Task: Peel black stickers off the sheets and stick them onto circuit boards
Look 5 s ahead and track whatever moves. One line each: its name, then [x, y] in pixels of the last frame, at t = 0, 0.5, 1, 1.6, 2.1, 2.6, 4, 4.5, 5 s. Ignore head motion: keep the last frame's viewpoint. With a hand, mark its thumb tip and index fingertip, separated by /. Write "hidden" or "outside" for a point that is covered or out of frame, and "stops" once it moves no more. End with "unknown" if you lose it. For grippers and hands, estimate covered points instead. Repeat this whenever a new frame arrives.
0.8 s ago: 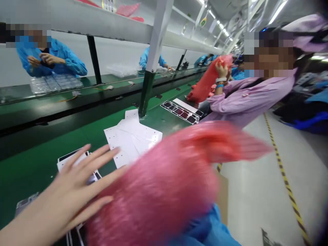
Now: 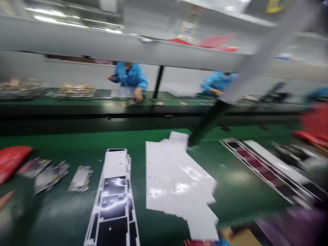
red bubble wrap bag: [11, 161] [3, 167] [72, 189] [78, 183] [80, 180] [65, 191] [66, 124] [149, 196] [207, 245]

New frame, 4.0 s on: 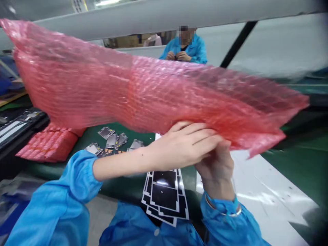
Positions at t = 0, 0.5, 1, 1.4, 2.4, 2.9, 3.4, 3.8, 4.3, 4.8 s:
red bubble wrap bag: [149, 96] [220, 187] outside hidden hidden hidden hidden hidden hidden hidden
sheet of black stickers: [165, 179] [165, 179] [165, 179] [165, 179] [169, 163] [170, 168] [171, 171] stops
black sticker: hidden [180, 157] [180, 157] [180, 157] [171, 159] [173, 164] [163, 173] [176, 164] [188, 164] [165, 181]
circuit board: hidden hidden [134, 155] [134, 155] [134, 155] [134, 155] [134, 155] [133, 156] [126, 158] [169, 159]
left hand: [220, 151]/[230, 155] [153, 162]/[163, 152] [162, 185]/[163, 163] [166, 188]/[163, 165] [165, 171]/[165, 175] [163, 175]/[161, 172] [165, 182]/[165, 172] [142, 164]/[133, 153] [130, 162]/[121, 150] [165, 181]/[158, 147]

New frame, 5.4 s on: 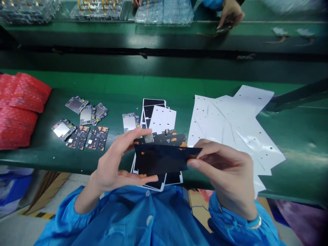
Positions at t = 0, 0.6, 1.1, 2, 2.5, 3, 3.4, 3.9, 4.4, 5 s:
black sticker: [164, 159] [166, 159] [160, 89] [187, 85] stops
black sticker: [157, 158] [157, 158] [157, 158] [156, 150] [162, 147] [197, 135] [156, 149] [175, 135] [177, 137] [169, 143]
circuit board: [160, 142] [171, 142] [159, 89] [187, 85] stops
circuit board: [131, 122] [131, 122] [131, 122] [131, 122] [131, 122] [131, 122] [131, 122] [122, 127] [127, 129] [130, 135]
left hand: [155, 179]/[141, 125] [155, 179]/[147, 131] [150, 112]/[150, 95] [154, 159]/[154, 163] [158, 160]/[159, 162] [147, 155]/[143, 147] [155, 161]/[156, 147] [129, 134]/[122, 131] [123, 135]/[124, 128] [127, 146]/[121, 128]
right hand: [184, 159]/[193, 162] [185, 160]/[194, 162] [157, 160]/[162, 133] [157, 159]/[152, 158] [164, 160]/[158, 158] [194, 134]/[186, 136] [170, 146]/[170, 140] [189, 142]/[191, 143] [196, 142]/[196, 143] [180, 142]/[185, 145]

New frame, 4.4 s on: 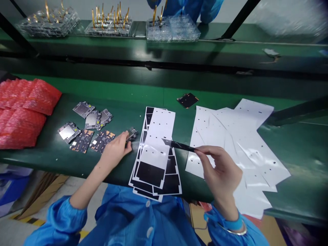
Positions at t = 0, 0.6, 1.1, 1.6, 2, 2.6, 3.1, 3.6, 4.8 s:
sheet of black stickers: [157, 148] [157, 148] [157, 148] [157, 148] [157, 148] [157, 148] [161, 137] [159, 137] [172, 157]
black sticker: [179, 146] [172, 151] [159, 161] [163, 162] [165, 161] [178, 93] stops
black sticker: [150, 175] [150, 175] [150, 175] [150, 175] [150, 175] [150, 175] [157, 158] [157, 156] [154, 152]
circuit board: [130, 135] [134, 141] [152, 146] [157, 147] [164, 146] [178, 93] stops
left hand: [126, 140]/[127, 134] [130, 152]/[125, 133] [148, 178]/[139, 136] [149, 180]/[142, 136] [151, 178]/[144, 138] [165, 112]/[163, 98] [142, 165]/[143, 167] [152, 166]/[153, 171] [153, 178]/[152, 160]
right hand: [198, 151]/[198, 153] [183, 151]/[187, 154] [178, 162]/[185, 165] [181, 165]/[190, 167] [183, 164]/[191, 167] [156, 168]/[163, 136] [157, 164]/[158, 141] [159, 167]/[153, 163] [172, 163]/[168, 161]

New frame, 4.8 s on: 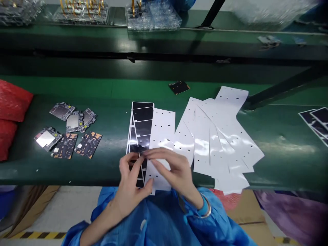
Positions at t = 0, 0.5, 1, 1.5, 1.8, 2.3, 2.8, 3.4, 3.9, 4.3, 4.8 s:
black sticker: [141, 150] [143, 145] [156, 138] [158, 149] [143, 168] [156, 163] [154, 165] [160, 164] [162, 164] [151, 154] [141, 88]
circuit board: [89, 144] [89, 144] [115, 144] [104, 146] [137, 150] [147, 147] [150, 147] [153, 148] [155, 147] [151, 148] [141, 88]
left hand: [143, 176]/[141, 158] [115, 146]/[114, 136] [120, 147]/[112, 128] [104, 159]/[95, 140] [134, 181]/[109, 138] [140, 183]/[118, 134] [142, 183]/[125, 132] [143, 188]/[125, 140] [143, 189]/[128, 139] [138, 172]/[149, 160] [144, 117]/[142, 96]
right hand: [158, 160]/[153, 159] [155, 148]/[156, 152] [168, 147]/[172, 147] [164, 149]/[169, 152] [162, 163]/[167, 166] [171, 165]/[178, 170] [169, 167]/[176, 170] [176, 169]/[188, 175] [177, 169]/[190, 175] [173, 161]/[175, 165] [154, 167]/[153, 144]

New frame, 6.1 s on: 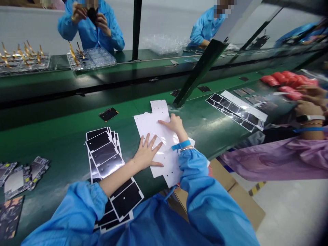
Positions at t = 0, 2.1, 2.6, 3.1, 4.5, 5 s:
sheet of black stickers: [113, 172] [113, 172] [113, 172] [113, 172] [106, 192] [102, 184]
pile of white backing sheets: [164, 140] hidden hidden [199, 180] stops
black sticker: [98, 141] [98, 141] [98, 141] [98, 141] [95, 157] [90, 163]
left hand: [163, 167]/[162, 143] [141, 144]/[139, 128] unknown

